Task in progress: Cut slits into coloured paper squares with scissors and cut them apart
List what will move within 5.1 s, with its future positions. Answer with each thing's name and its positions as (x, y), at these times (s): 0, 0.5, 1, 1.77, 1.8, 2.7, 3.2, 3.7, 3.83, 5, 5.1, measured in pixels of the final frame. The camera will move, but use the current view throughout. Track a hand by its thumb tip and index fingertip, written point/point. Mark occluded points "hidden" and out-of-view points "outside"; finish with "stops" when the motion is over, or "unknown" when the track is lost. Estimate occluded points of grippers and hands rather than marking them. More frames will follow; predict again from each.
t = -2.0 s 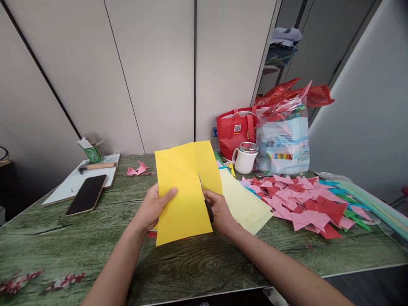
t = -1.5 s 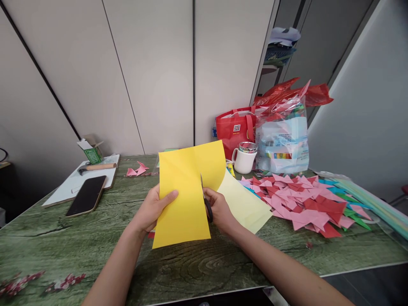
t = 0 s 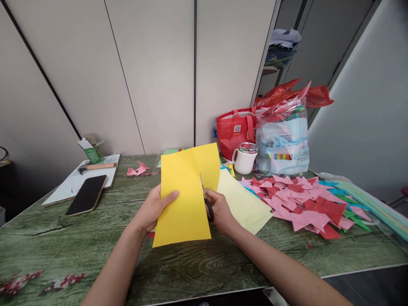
black-handled scissors: (207, 201) (207, 201) (207, 200) (207, 201) (207, 201) (203, 205) (204, 206) (208, 201) (210, 199) (204, 190) (204, 190)
yellow paper sheet: (187, 192) (187, 193) (186, 194) (186, 196) (186, 196) (191, 192) (190, 195) (196, 191) (196, 186) (191, 201) (190, 202)
left hand: (181, 192)/(181, 186) (180, 192)/(181, 186) (180, 193)/(181, 186) (181, 194)/(182, 189) (181, 195)/(183, 189) (195, 171)/(199, 156) (197, 172)/(193, 176) (205, 163)/(210, 142) (183, 148)/(176, 126) (177, 176)/(176, 183) (177, 176)/(176, 182)

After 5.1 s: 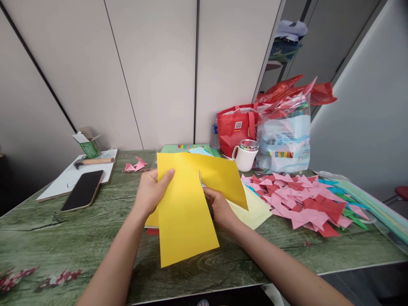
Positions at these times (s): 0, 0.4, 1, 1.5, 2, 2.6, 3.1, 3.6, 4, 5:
black-handled scissors: (204, 187) (204, 201) (231, 177) (234, 177) (206, 197) (207, 187) (207, 183) stops
yellow paper sheet: (190, 199) (187, 185) (182, 192) (183, 188) (180, 184) (192, 195) (193, 197) stops
left hand: (176, 173)/(175, 179) (166, 167)/(165, 170) (165, 170)/(167, 169) (171, 176)/(171, 171) (170, 173)/(169, 167) (180, 177)/(182, 174) (183, 178)/(183, 176) (183, 178)/(184, 176) stops
right hand: (195, 205)/(188, 193) (195, 207)/(189, 199) (222, 174)/(224, 169) (223, 174)/(226, 171) (196, 201)/(195, 197) (195, 204)/(190, 192) (194, 202)/(192, 190) (196, 201)/(194, 193) (197, 199)/(197, 196) (197, 200)/(196, 189)

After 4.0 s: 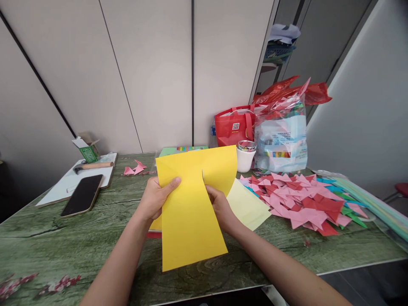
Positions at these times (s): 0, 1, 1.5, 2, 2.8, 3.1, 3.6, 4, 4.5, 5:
yellow paper sheet: (193, 200) (191, 201) (193, 201) (190, 208) (190, 210) (190, 210) (190, 210) (190, 209) (190, 215) (190, 215)
right hand: (195, 201)/(195, 198) (195, 202)/(195, 191) (195, 203)/(194, 190) (194, 205)/(193, 193) (193, 206)/(193, 195) (194, 205)/(194, 196) (195, 203)/(194, 196) (195, 202)/(194, 195) (195, 202)/(194, 190) (196, 201)/(195, 192)

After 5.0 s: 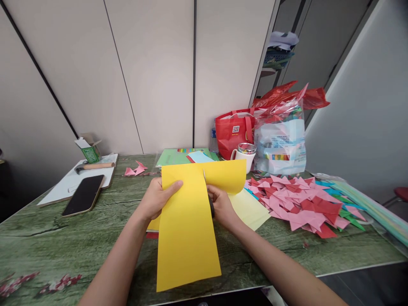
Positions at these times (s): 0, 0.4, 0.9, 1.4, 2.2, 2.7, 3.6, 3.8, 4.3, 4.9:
black-handled scissors: (208, 190) (208, 190) (208, 187) (208, 187) (210, 197) (211, 197) (212, 195) (213, 190) (226, 180) (231, 182)
yellow paper sheet: (191, 215) (191, 215) (191, 218) (190, 218) (189, 216) (188, 222) (186, 228) (188, 210) (199, 176) (220, 192)
left hand: (183, 183)/(186, 185) (184, 183)/(186, 185) (186, 186)/(188, 186) (185, 186)/(187, 186) (185, 185)/(186, 186) (187, 187)/(189, 187) (186, 187)/(189, 188) (176, 176)/(178, 175) (168, 171)/(172, 171) (185, 206)/(169, 182)
right hand: (196, 202)/(196, 193) (197, 201)/(199, 197) (196, 202)/(195, 189) (196, 201)/(196, 189) (198, 200)/(197, 192) (198, 199)/(197, 190) (200, 195)/(202, 193) (203, 190)/(201, 189) (214, 182)/(216, 174) (237, 183)/(236, 177)

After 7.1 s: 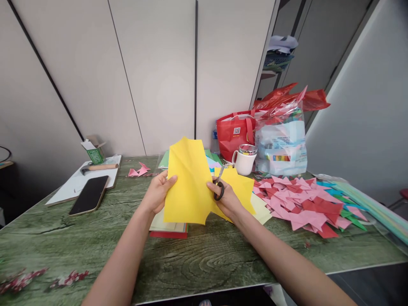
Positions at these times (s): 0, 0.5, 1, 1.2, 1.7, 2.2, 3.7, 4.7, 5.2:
black-handled scissors: (219, 184) (231, 178) (231, 178) (234, 178) (197, 210) (202, 206) stops
creased yellow paper sheet: (188, 182) (191, 169) (191, 166) (187, 161) (175, 150) (187, 149) stops
left hand: (178, 176)/(181, 169) (170, 175)/(175, 169) (176, 183)/(179, 179) (174, 179)/(176, 174) (165, 169)/(166, 165) (173, 173)/(176, 167) stops
right hand: (210, 183)/(210, 180) (220, 177)/(225, 174) (221, 176)/(226, 173) (227, 173)/(226, 172) (189, 220)/(187, 210) (192, 212)/(189, 202) (191, 215)/(189, 202) (192, 211)/(191, 202) (191, 210)/(191, 203)

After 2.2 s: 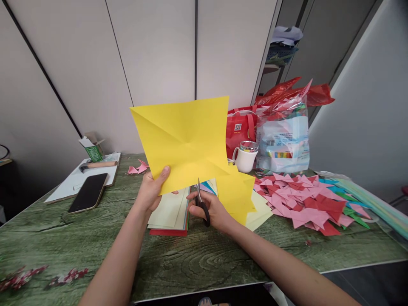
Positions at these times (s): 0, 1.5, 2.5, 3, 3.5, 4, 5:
creased yellow paper sheet: (185, 144) (187, 147) (186, 145) (186, 146) (186, 146) (189, 149) (192, 149)
left hand: (172, 170)/(175, 164) (173, 171)/(177, 166) (173, 170)/(177, 167) (172, 170)/(177, 167) (172, 170)/(176, 166) (175, 172)/(179, 168) (175, 172)/(181, 171)

